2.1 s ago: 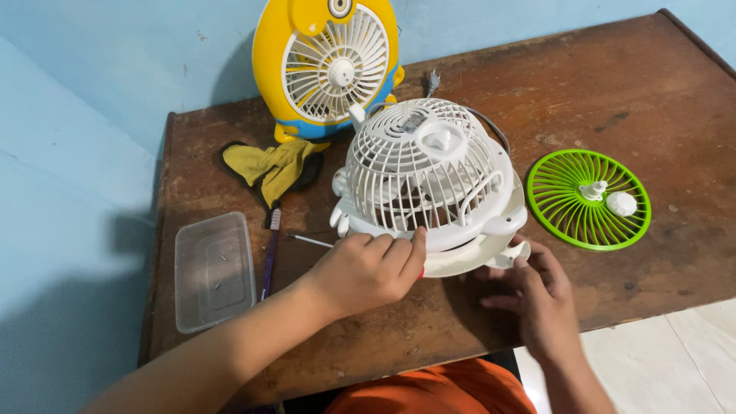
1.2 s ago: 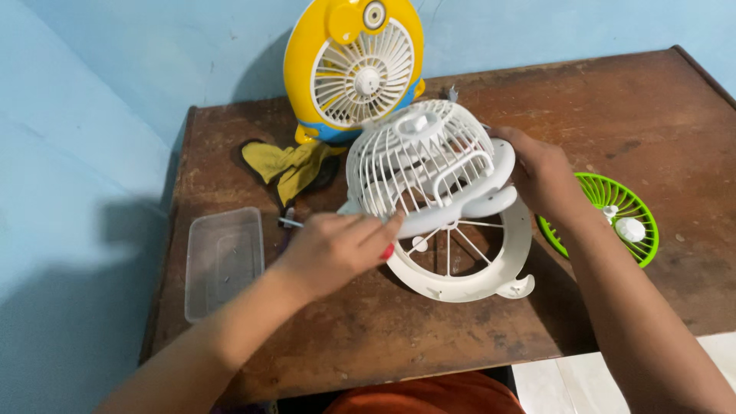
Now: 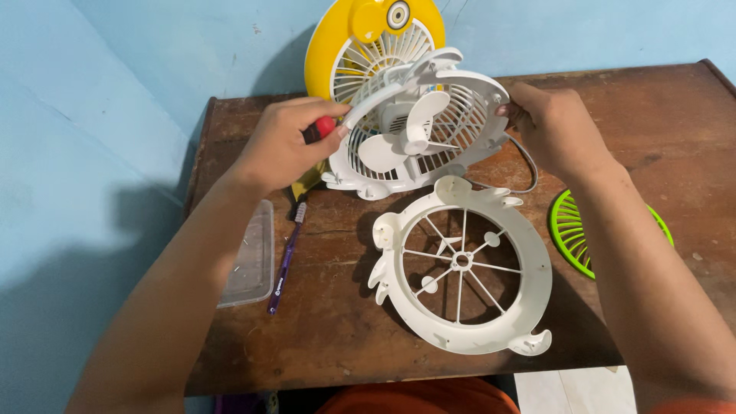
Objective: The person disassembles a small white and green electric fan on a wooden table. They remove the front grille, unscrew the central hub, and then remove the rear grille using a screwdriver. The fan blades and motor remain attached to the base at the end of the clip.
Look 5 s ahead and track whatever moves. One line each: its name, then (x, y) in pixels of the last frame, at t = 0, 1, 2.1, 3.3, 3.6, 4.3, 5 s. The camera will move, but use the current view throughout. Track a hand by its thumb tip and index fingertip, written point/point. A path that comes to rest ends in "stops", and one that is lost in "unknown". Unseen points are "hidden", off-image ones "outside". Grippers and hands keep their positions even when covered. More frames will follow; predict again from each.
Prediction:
white spoked front fan frame: (462, 261) (462, 261) (528, 248) (554, 233) (591, 224) (652, 217) (640, 224)
round green grille: (581, 233) (581, 233) (664, 214) outside (725, 201) (659, 214) (648, 224)
red-handled screwdriver: (319, 129) (348, 257) (419, 293) (458, 270) (500, 261) (558, 243) (523, 204)
left hand: (347, 135)/(351, 110) (372, 265)/(377, 230) (434, 310)/(434, 287) (465, 281)/(467, 264) (504, 272)/(508, 256) (564, 253)/(568, 239) (525, 211)/(527, 194)
right hand: (503, 109)/(506, 105) (542, 223)/(539, 201) (626, 292)/(626, 279) (713, 282)/(728, 269) (698, 279)/(709, 267) (643, 278)/(656, 268) (651, 271)/(667, 257)

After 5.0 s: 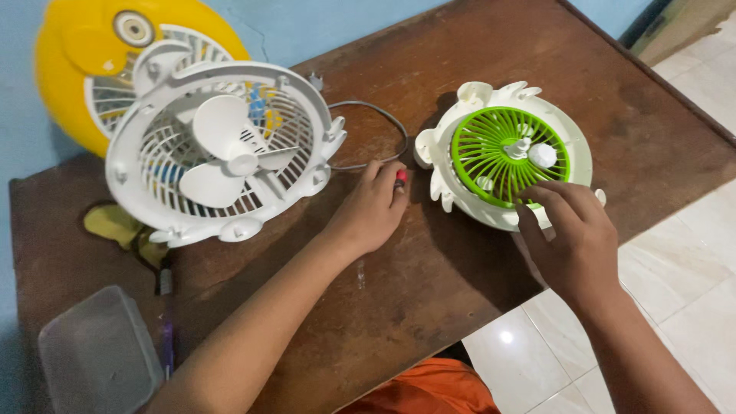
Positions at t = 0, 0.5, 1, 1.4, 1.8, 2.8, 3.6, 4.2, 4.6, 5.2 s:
white fan body with rear cage and blades: (224, 149) (224, 149) (224, 149) (224, 149) (224, 149) (246, 147) (255, 147) (258, 146) (256, 150) (254, 159)
red-handled screwdriver: (399, 183) (299, 243) (231, 286) (197, 269) (135, 254) (152, 226) (159, 230) (155, 231) (156, 241) (153, 253)
left hand: (402, 190)/(400, 171) (307, 241)/(299, 237) (237, 286)/(221, 284) (203, 268)/(190, 261) (165, 234)/(136, 213) (177, 215)/(160, 204) (185, 223)/(175, 217) (185, 218)/(175, 217) (189, 231)/(183, 228) (189, 243)/(184, 241)
right hand: (520, 210)/(527, 193) (361, 263)/(360, 247) (324, 216)/(323, 204) (353, 159)/(358, 158) (367, 97)/(358, 79) (341, 91)/(319, 79) (355, 110)/(344, 109) (375, 130)/(360, 129) (374, 133)/(364, 133) (380, 136)/(370, 135)

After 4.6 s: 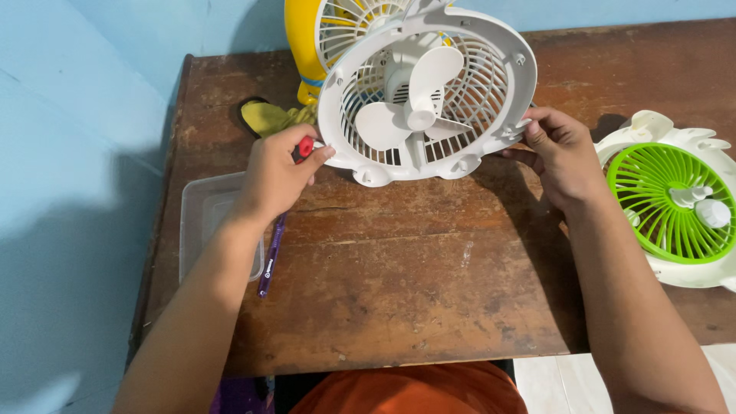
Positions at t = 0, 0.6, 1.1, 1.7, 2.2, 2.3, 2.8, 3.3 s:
white fan body with rear cage and blades: (425, 98) (424, 105) (427, 110) (426, 132) (423, 157) (422, 163) (422, 178) (425, 181)
red-handled screwdriver: (304, 148) (301, 158) (299, 161) (298, 179) (296, 191) (295, 194) (297, 201) (285, 201)
left hand: (333, 150)/(326, 146) (332, 161)/(326, 158) (329, 166)/(323, 165) (331, 186)/(321, 189) (328, 200)/(324, 208) (328, 203)/(324, 212) (328, 207)/(327, 213) (314, 197)/(314, 205)
right hand: (530, 122)/(517, 120) (538, 128)/(526, 123) (546, 125)/(534, 124) (553, 137)/(536, 139) (546, 153)/(531, 159) (545, 154)/(531, 159) (540, 167)/(523, 167) (543, 171)/(528, 171)

